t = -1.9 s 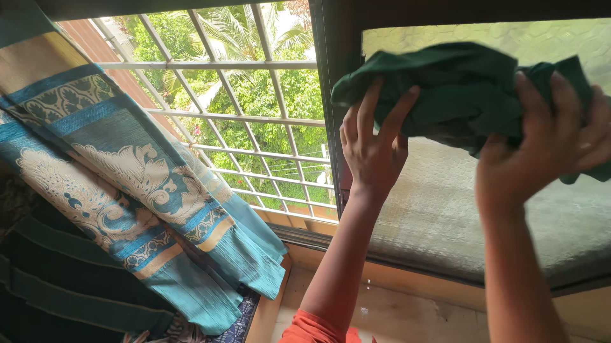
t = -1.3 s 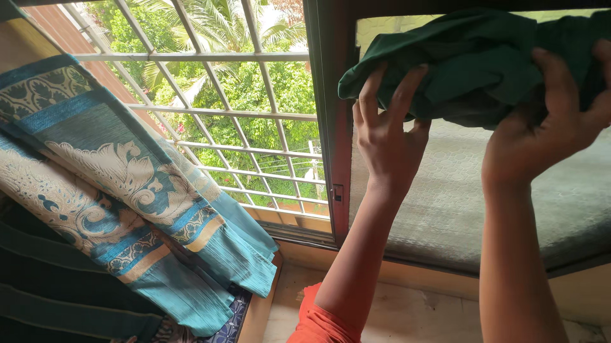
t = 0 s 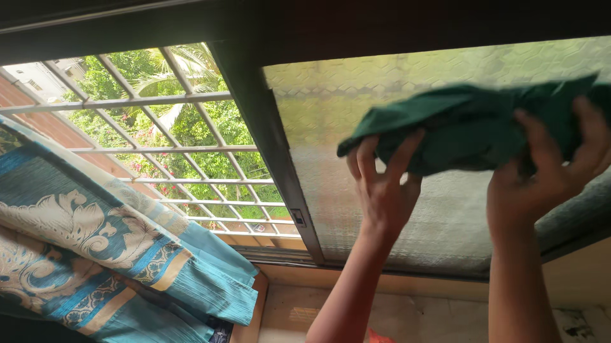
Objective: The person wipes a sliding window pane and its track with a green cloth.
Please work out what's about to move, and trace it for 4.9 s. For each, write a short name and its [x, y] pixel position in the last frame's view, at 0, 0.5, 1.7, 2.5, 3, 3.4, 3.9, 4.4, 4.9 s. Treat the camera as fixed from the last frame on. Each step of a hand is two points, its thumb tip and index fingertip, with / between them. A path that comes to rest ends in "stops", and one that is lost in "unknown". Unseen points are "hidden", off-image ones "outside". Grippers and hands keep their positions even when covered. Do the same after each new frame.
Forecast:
green cloth: [477, 127] [462, 204] [537, 119] [512, 124] [507, 185] [581, 98] [558, 178] [592, 127] [551, 132]
left hand: [404, 167]/[416, 138] [396, 220]/[410, 203] [441, 152]/[460, 130] [431, 151]/[446, 130] [431, 208]/[441, 181] [480, 143]/[535, 101] [464, 191]/[488, 178] [480, 146]/[536, 127] [462, 147]/[508, 130]
right hand: [517, 149]/[516, 123] [479, 206]/[477, 196] [594, 149]/[585, 120] [536, 132]/[561, 100] [521, 190]/[516, 174] [594, 105]/outside [573, 181]/[586, 165] [605, 136]/outside [604, 139]/outside

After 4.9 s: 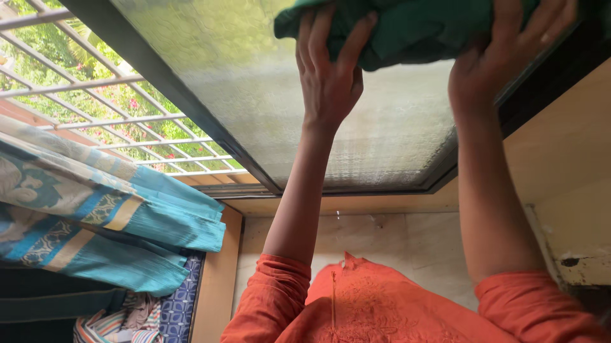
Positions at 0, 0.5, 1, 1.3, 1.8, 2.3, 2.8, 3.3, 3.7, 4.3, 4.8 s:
green cloth: [430, 24] [422, 62] [501, 7] [454, 96] [461, 86] [477, 73] [496, 33] [464, 80] [455, 91] [479, 48] [458, 88]
left hand: [349, 52]/[370, 23] [364, 97]/[368, 72] [402, 60]/[425, 32] [388, 121]/[399, 106] [401, 107]/[406, 94] [402, 101]/[408, 92] [376, 89]/[399, 69] [377, 100]/[407, 83] [379, 113]/[397, 102] [373, 89]/[394, 69] [375, 116]/[396, 94]
right hand: [491, 27]/outside [449, 65]/[453, 44] [514, 35]/outside [462, 99]/[488, 73] [460, 88]/[502, 67] [473, 78]/[516, 59] [483, 47]/[536, 18] [475, 86]/[509, 64] [462, 90]/[496, 75] [477, 63]/[513, 37] [474, 94]/[491, 72]

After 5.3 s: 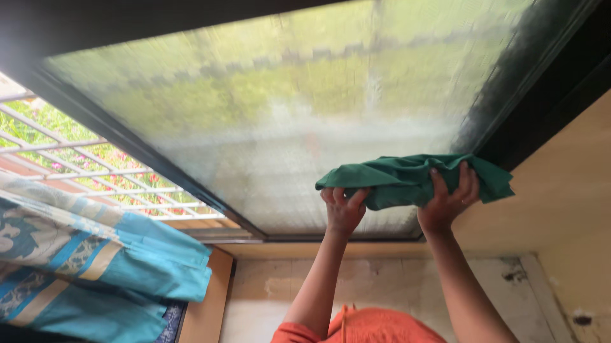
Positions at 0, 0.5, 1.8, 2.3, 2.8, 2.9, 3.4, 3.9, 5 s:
green cloth: [412, 180] [442, 92] [510, 85] [509, 103] [451, 178] [454, 169] [480, 129] [491, 51] [493, 80]
left hand: [359, 194]/[369, 186] [338, 136]/[353, 115] [428, 119]/[455, 110] [414, 144]/[435, 130] [389, 188]/[407, 184] [392, 183]/[407, 178] [397, 148]/[411, 147] [389, 95]/[410, 75] [416, 128]/[422, 112]
right hand: [421, 175]/[436, 165] [463, 113]/[497, 86] [527, 96]/outside [517, 110]/[587, 91] [468, 169]/[502, 166] [470, 161]/[506, 158] [473, 134]/[542, 121] [515, 71]/[606, 30] [515, 84]/[590, 48]

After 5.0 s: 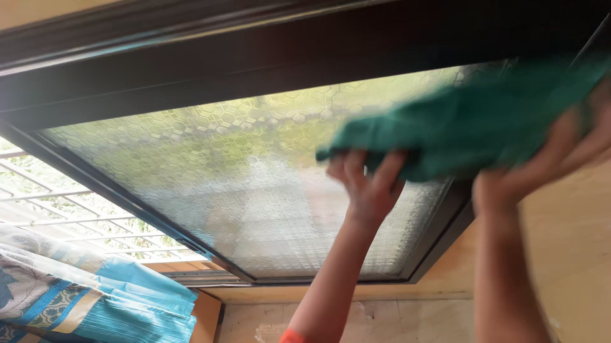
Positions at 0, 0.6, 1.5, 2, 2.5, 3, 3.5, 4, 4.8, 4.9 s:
green cloth: [468, 122] [450, 160] [445, 150] [425, 116] [397, 179] [397, 134] [357, 144] [331, 192] [300, 174] [304, 189]
left hand: [399, 163]/[403, 150] [374, 190]/[381, 179] [357, 185]/[364, 170] [331, 167]/[306, 153] [327, 200]/[310, 187] [311, 162]/[277, 149] [283, 171]/[280, 156] [276, 211]/[272, 198] [244, 195]/[240, 189] [254, 208]/[246, 203]
right hand: [488, 126]/[552, 97] [440, 161]/[491, 145] [457, 157]/[486, 140] [431, 125]/[422, 118] [397, 180]/[399, 175] [394, 149]/[412, 131] [364, 143]/[396, 134] [333, 204]/[359, 180] [293, 181]/[319, 161] [298, 192]/[319, 177]

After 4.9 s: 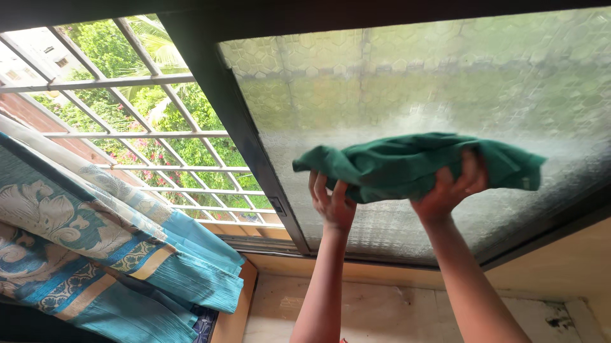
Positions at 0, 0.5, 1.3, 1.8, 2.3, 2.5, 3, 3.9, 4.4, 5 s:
green cloth: [415, 167] [391, 120] [358, 166] [341, 108] [353, 160] [311, 87] [305, 121] [272, 131] [294, 187] [309, 146]
left hand: [348, 180]/[346, 172] [327, 137]/[332, 123] [300, 185]/[292, 170] [285, 131]/[258, 115] [296, 173]/[286, 161] [244, 114]/[220, 96] [253, 141]/[219, 136] [231, 150]/[187, 152] [258, 211]/[244, 204] [266, 172]/[240, 170]
right hand: [407, 170]/[438, 155] [413, 140]/[440, 122] [347, 184]/[375, 163] [330, 129]/[364, 114] [352, 175]/[362, 163] [317, 110]/[341, 95] [307, 142]/[309, 129] [276, 147]/[269, 139] [300, 200]/[283, 192] [317, 164]/[304, 154]

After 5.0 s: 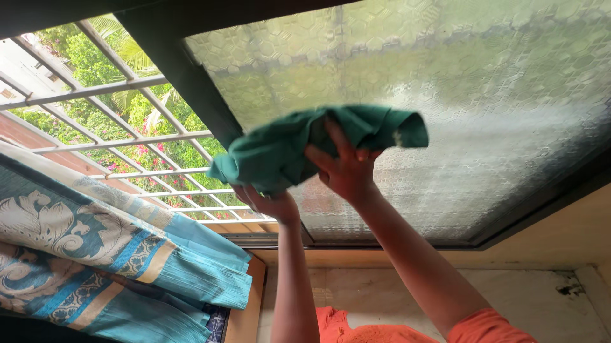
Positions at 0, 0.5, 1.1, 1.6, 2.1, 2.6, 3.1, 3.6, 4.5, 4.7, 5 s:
green cloth: [310, 143] [324, 195] [324, 173] [304, 126] [325, 202] [319, 178] [400, 110] [302, 167] [363, 111] [316, 168] [377, 199]
left hand: [270, 173]/[244, 174] [288, 211]/[270, 201] [282, 192]/[268, 180] [235, 222]/[226, 211] [199, 250]/[200, 242] [224, 235]/[225, 228] [233, 218]/[233, 212] [204, 240]/[205, 234] [231, 222]/[232, 217] [227, 226]/[228, 220] [236, 223]/[236, 218]
right hand: [320, 160]/[307, 151] [334, 212]/[326, 195] [319, 193]/[314, 190] [298, 152]/[295, 142] [318, 215]/[303, 215] [301, 201]/[292, 198] [349, 143]/[355, 141] [278, 190]/[277, 186] [302, 132]/[290, 117] [281, 185]/[272, 182] [351, 203]/[337, 198]

